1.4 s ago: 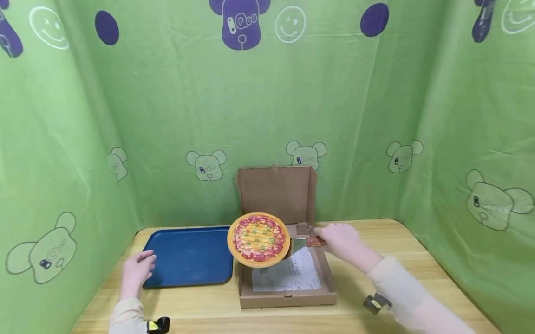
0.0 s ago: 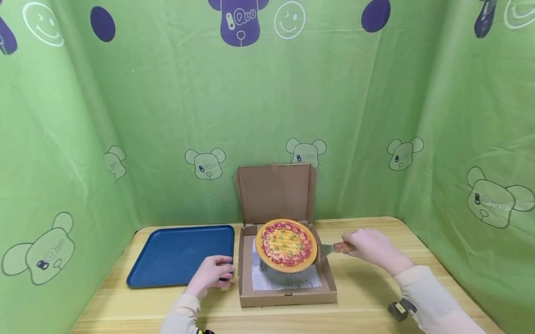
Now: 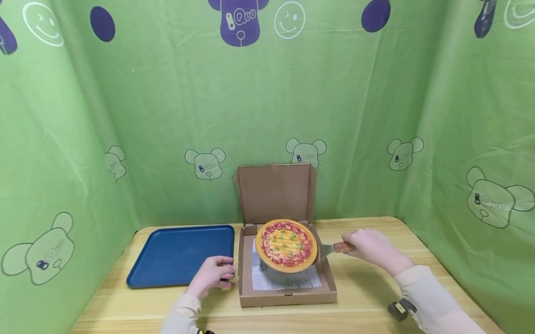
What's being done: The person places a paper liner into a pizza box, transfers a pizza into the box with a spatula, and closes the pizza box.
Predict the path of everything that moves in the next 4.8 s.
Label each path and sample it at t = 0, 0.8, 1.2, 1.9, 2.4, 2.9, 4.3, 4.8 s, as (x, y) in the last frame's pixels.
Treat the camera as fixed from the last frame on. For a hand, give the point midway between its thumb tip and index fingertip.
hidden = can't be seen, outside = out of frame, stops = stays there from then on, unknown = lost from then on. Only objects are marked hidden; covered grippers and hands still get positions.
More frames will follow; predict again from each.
round toy pizza: (286, 245) (287, 250) (284, 252) (280, 256) (280, 256) (278, 255) (280, 259) (281, 261)
metal spatula with wooden handle: (322, 250) (321, 251) (318, 251) (314, 251) (311, 248) (308, 246) (329, 254) (341, 252)
right hand: (359, 249) (357, 246) (351, 243) (343, 243) (344, 235) (341, 228) (364, 235) (377, 232)

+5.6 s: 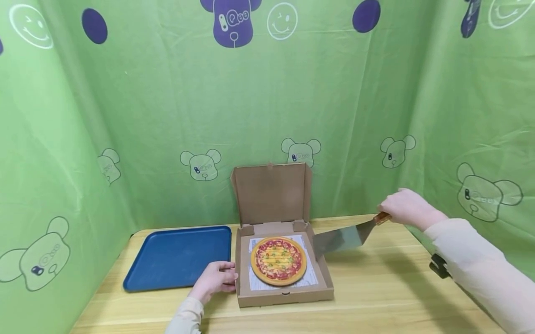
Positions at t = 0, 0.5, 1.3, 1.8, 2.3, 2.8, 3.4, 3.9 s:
metal spatula with wooden handle: (353, 236) (353, 242) (347, 246) (328, 241) (299, 234) (267, 231) (235, 236) (218, 242)
left hand: (250, 269) (250, 269) (249, 267) (230, 254) (200, 245) (166, 248) (135, 265) (138, 281)
right hand: (395, 219) (405, 235) (403, 250) (382, 243) (353, 235) (317, 230) (287, 230) (271, 235)

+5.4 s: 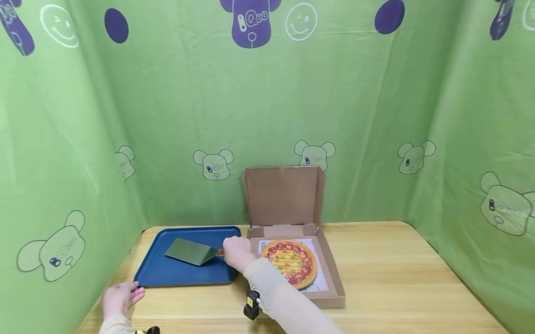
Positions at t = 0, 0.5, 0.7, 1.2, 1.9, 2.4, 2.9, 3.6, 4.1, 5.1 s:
metal spatula with wooden handle: (201, 253) (199, 253) (200, 253) (199, 256) (223, 252) stops
left hand: (153, 281) (152, 281) (152, 282) (153, 282) (154, 283) (150, 275) (163, 254) (196, 234) (233, 219) (259, 189)
right hand: (242, 251) (236, 251) (237, 252) (241, 253) (256, 249) (278, 248) (311, 243) (339, 234) (345, 224) (335, 186)

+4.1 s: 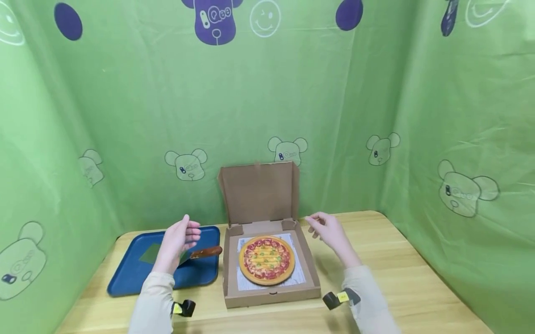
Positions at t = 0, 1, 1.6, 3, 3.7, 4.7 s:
cardboard pizza box: (266, 238) (266, 239) (267, 239) (269, 237) (269, 247) (272, 252)
left hand: (208, 219) (235, 188) (237, 183) (240, 197) (244, 227) (248, 253)
right hand: (319, 217) (310, 181) (308, 178) (317, 190) (325, 219) (324, 236)

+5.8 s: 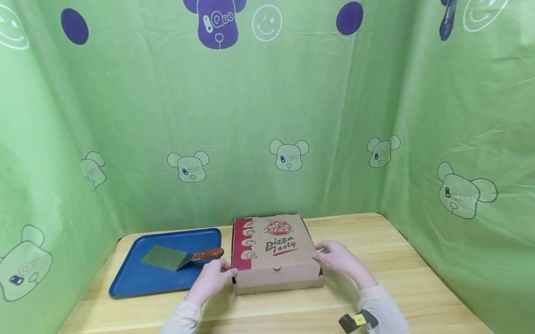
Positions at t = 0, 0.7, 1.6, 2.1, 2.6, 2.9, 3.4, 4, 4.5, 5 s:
left hand: (249, 268) (244, 263) (252, 279) (251, 277) (250, 275) (250, 277) (245, 265) (248, 263) (247, 265) (247, 269)
right hand: (326, 250) (331, 249) (331, 270) (331, 267) (331, 265) (331, 267) (333, 253) (328, 254) stops

